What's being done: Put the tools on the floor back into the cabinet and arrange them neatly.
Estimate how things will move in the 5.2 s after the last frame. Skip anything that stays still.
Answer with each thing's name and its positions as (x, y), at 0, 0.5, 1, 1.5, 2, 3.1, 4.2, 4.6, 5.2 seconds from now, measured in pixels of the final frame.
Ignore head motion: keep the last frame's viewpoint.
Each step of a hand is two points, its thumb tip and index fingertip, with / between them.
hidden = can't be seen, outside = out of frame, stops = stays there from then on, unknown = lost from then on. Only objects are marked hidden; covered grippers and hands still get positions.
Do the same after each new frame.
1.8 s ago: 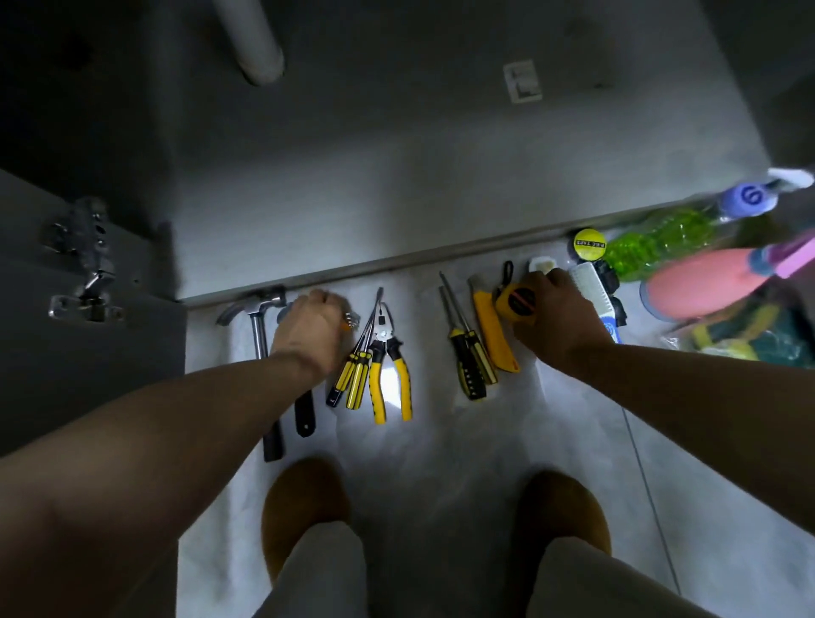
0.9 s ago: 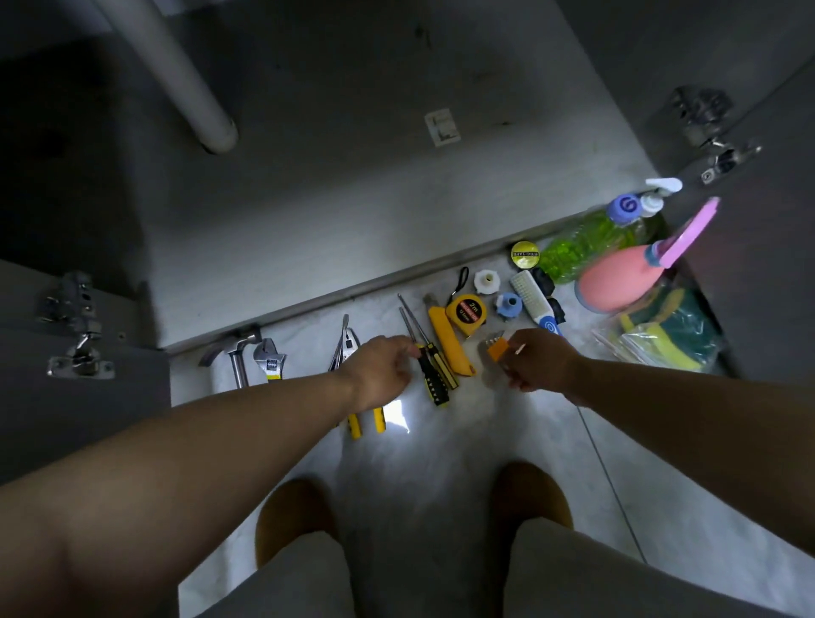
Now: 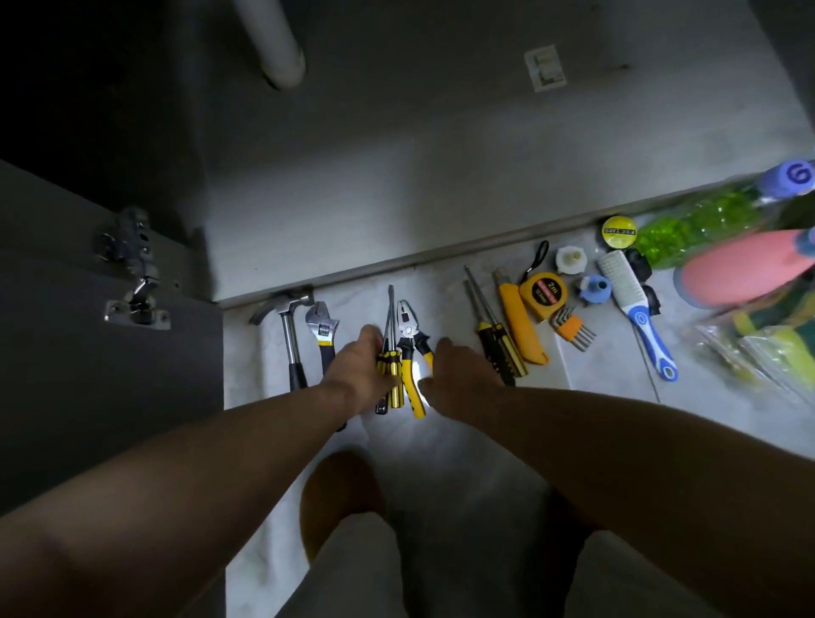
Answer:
yellow-handled pliers: (413, 354) (448, 325) (353, 353) (352, 353) (353, 332) (349, 341) stops
long yellow-and-black flat screwdriver: (395, 357) (415, 341) (436, 325) (441, 340) (441, 340) (456, 345) (386, 331) (370, 309) (370, 309)
long yellow-and-black screwdriver: (498, 326) (498, 326) (498, 326) (498, 326) (498, 326) (501, 326) (395, 353) (390, 355) (378, 315)
thick black-handled screwdriver: (490, 338) (490, 338) (490, 338) (490, 338) (490, 338) (490, 338) (490, 338) (490, 338) (489, 299)
small yellow-and-black screwdriver: (383, 363) (400, 359) (416, 354) (433, 349) (433, 349) (441, 324) (435, 335) (419, 335) (407, 348)
black voltage tester pen: (382, 398) (434, 392) (425, 376) (417, 360) (463, 361) (600, 351) stops
left hand: (395, 376)/(380, 348) (435, 365)/(438, 343) (362, 361)/(361, 367) (392, 377)/(342, 360) (393, 367)/(374, 338) (469, 373)/(439, 368) (396, 374)/(386, 348) (404, 410)/(406, 347) (403, 387)/(398, 335)
right hand: (425, 377)/(438, 359) (476, 345)/(475, 344) (412, 379)/(405, 363) (428, 399)/(416, 388) (488, 403)/(487, 397) (511, 357)/(517, 349) (414, 376)/(420, 376) (423, 372)/(416, 352) (474, 357)/(471, 326)

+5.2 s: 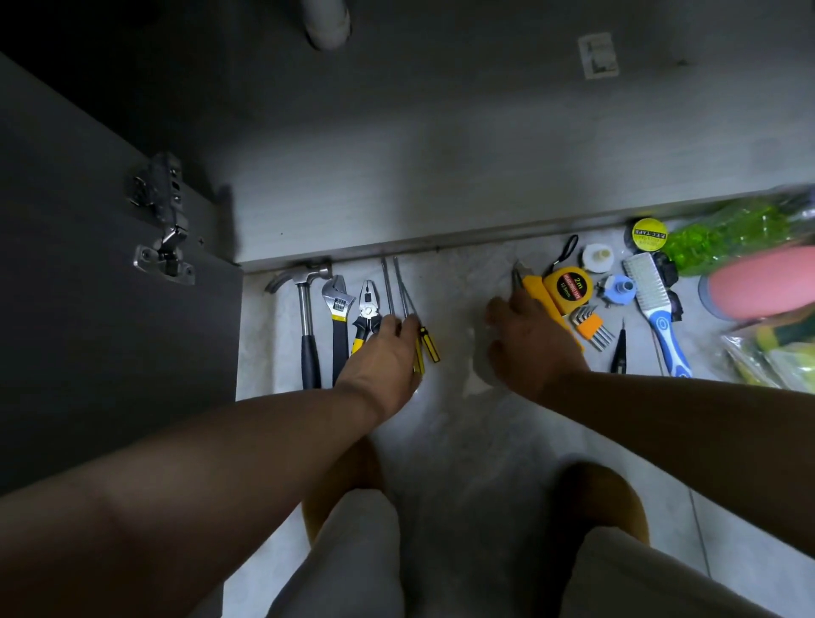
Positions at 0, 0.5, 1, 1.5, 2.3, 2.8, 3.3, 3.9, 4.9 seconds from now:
yellow utility knife: (542, 297) (542, 297) (542, 297) (542, 297) (542, 297) (527, 287) (481, 321) (472, 309) (534, 326)
thick black-handled screwdriver: (516, 288) (487, 318) (476, 322) (431, 322) stops
small yellow-and-black screwdriver: (423, 331) (423, 331) (444, 339) (408, 324) (447, 329) (440, 335) stops
left hand: (416, 370)/(415, 317) (419, 372)/(422, 313) (442, 346)/(450, 320) (411, 336)/(416, 327) (394, 372)/(441, 310) (410, 366)/(437, 316) (411, 369)/(445, 317) (423, 372)/(446, 320) (535, 323)/(589, 285)
right hand: (492, 346)/(491, 315) (481, 358)/(483, 309) (469, 358)/(466, 321) (439, 351)/(426, 330) (448, 345)/(454, 328) (514, 334)/(519, 289) (482, 357)/(488, 340) (462, 348)/(466, 319) (598, 340)/(594, 310)

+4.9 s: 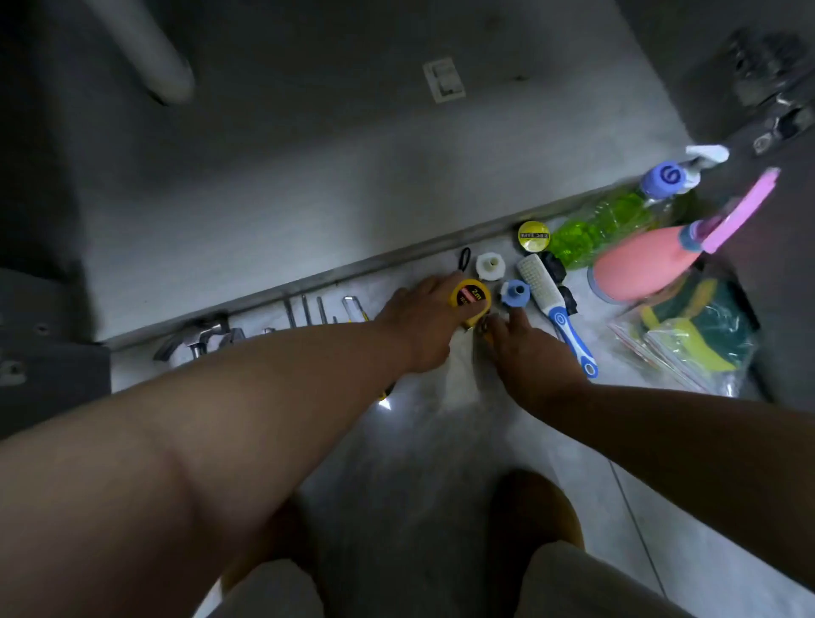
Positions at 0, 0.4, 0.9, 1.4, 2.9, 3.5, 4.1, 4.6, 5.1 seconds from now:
claw hammer: (199, 349) (199, 349) (199, 349) (199, 349) (199, 349) (199, 349) (199, 349) (199, 349) (141, 446)
hex key set in orange holder: (485, 331) (446, 344) (448, 333) stops
yellow tape measure: (470, 298) (421, 287) (409, 286) stops
yellow utility knife: (359, 312) (359, 312) (359, 312) (385, 342) (391, 345) stops
left hand: (439, 341)/(483, 294) (402, 342)/(428, 280) (313, 404)/(313, 340) (324, 406)/(345, 337) (332, 352)/(349, 318) (449, 364)/(460, 339) (290, 350)/(304, 326) (218, 437)/(189, 404) (225, 440)/(227, 440)
right hand: (501, 347)/(495, 317) (466, 367)/(450, 331) (406, 385)/(384, 348) (413, 399)/(383, 362) (482, 375)/(485, 353) (560, 409)/(578, 354) (491, 376)/(484, 337) (297, 420)/(300, 398) (307, 431)/(295, 384)

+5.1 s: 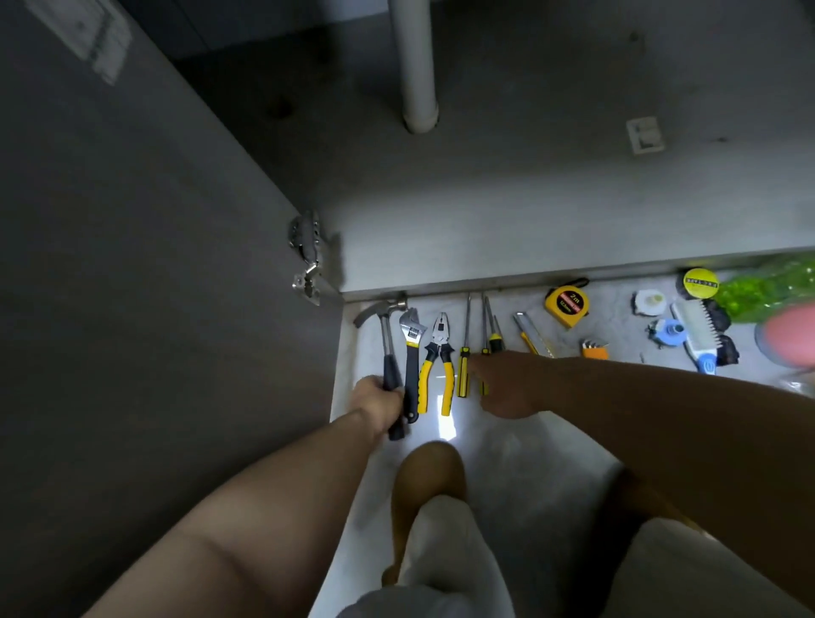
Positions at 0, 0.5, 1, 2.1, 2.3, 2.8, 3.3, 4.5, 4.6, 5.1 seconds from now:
claw hammer: (391, 364) (461, 393) (517, 358) (587, 265) (625, 232) (635, 178) (514, 164) (369, 205) (367, 207) (366, 213)
adjustable wrench: (413, 363) (413, 363) (414, 363) (416, 326) (453, 264) (645, 170) (571, 197) (502, 234) (499, 237) (477, 220)
left hand: (399, 390)/(398, 391) (474, 434)/(474, 414) (414, 387)/(411, 371) (398, 343)/(424, 346) (448, 295)/(479, 292) (682, 202)/(718, 149) (559, 205)/(539, 179) (376, 233)/(364, 207) (370, 232)/(360, 198) (432, 211)/(438, 225)
right hand: (480, 395)/(468, 359) (444, 390)/(446, 389) (500, 361)/(496, 365) (567, 259)/(563, 276) (626, 216)/(611, 222) (635, 146)/(659, 95) (550, 159)/(533, 158) (493, 239)/(482, 234) (496, 230)/(483, 237) (476, 231)/(469, 215)

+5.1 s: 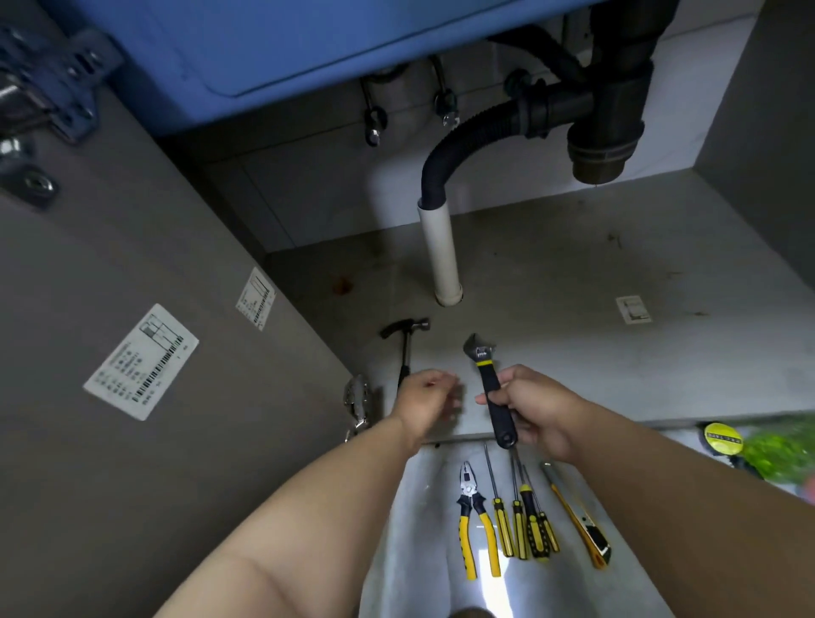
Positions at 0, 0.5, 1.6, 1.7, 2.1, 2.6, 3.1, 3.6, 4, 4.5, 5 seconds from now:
adjustable wrench: (493, 390) (454, 387) (435, 371) stops
yellow-handled pliers: (474, 513) (474, 513) (474, 513) (474, 513) (474, 513) (470, 506) (471, 521) (474, 387) (463, 373) stops
long yellow-and-black flat screwdriver: (498, 502) (498, 502) (498, 502) (498, 502) (498, 502) (498, 502) (510, 534) (535, 396) (516, 382) (508, 371) (510, 371)
left hand: (457, 378)/(463, 388) (458, 391)/(453, 394) (440, 386)/(435, 379) (440, 395)/(433, 376) (489, 513)/(461, 498) (496, 537)/(454, 508) (481, 551)/(461, 519) (489, 400)/(464, 384) (487, 379)/(446, 373) (404, 400)/(399, 380) (403, 395)/(406, 365)
right hand: (493, 399)/(486, 385) (518, 407)/(499, 381) (533, 426)/(511, 420) (533, 427)/(509, 421) (542, 476)/(521, 476) (499, 528)/(509, 511) (510, 560)/(537, 584) (535, 423)/(553, 435) (518, 407)/(529, 416) (509, 395)/(524, 389) (503, 402)/(519, 384)

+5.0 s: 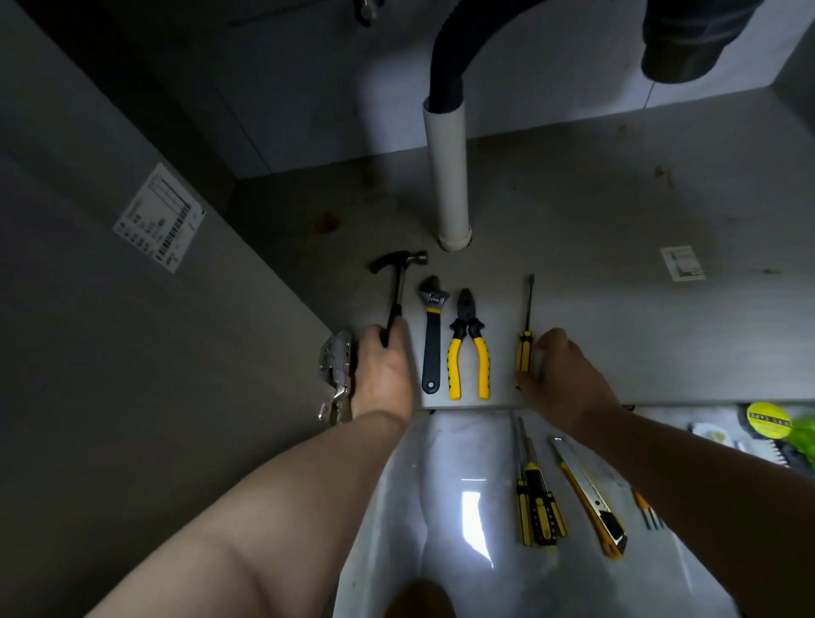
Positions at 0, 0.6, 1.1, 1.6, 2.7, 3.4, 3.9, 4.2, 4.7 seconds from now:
adjustable wrench: (432, 333) (432, 333) (432, 333) (432, 333) (419, 316) stops
yellow-handled pliers: (467, 342) (467, 342) (467, 342) (467, 342) (467, 342) (467, 342) (459, 329) (455, 321) (448, 318)
long yellow-and-black flat screwdriver: (526, 334) (528, 333) (514, 334) (512, 334) (503, 331) (503, 332) (496, 331) (486, 325) (483, 320)
left hand: (394, 358)/(400, 321) (402, 310)/(389, 302) (402, 308)/(382, 308) (400, 311)/(380, 309) (425, 325)/(414, 321) (439, 339)/(427, 332) (486, 360)/(463, 308) (476, 347)/(454, 299) (471, 344)/(442, 301)
right hand: (517, 372)/(537, 351) (529, 362)/(541, 348) (521, 370)/(525, 350) (519, 369)/(522, 350) (511, 365)/(511, 338) (512, 369)/(510, 337) (506, 368)/(499, 327) (487, 356)/(489, 322) (485, 357)/(490, 320)

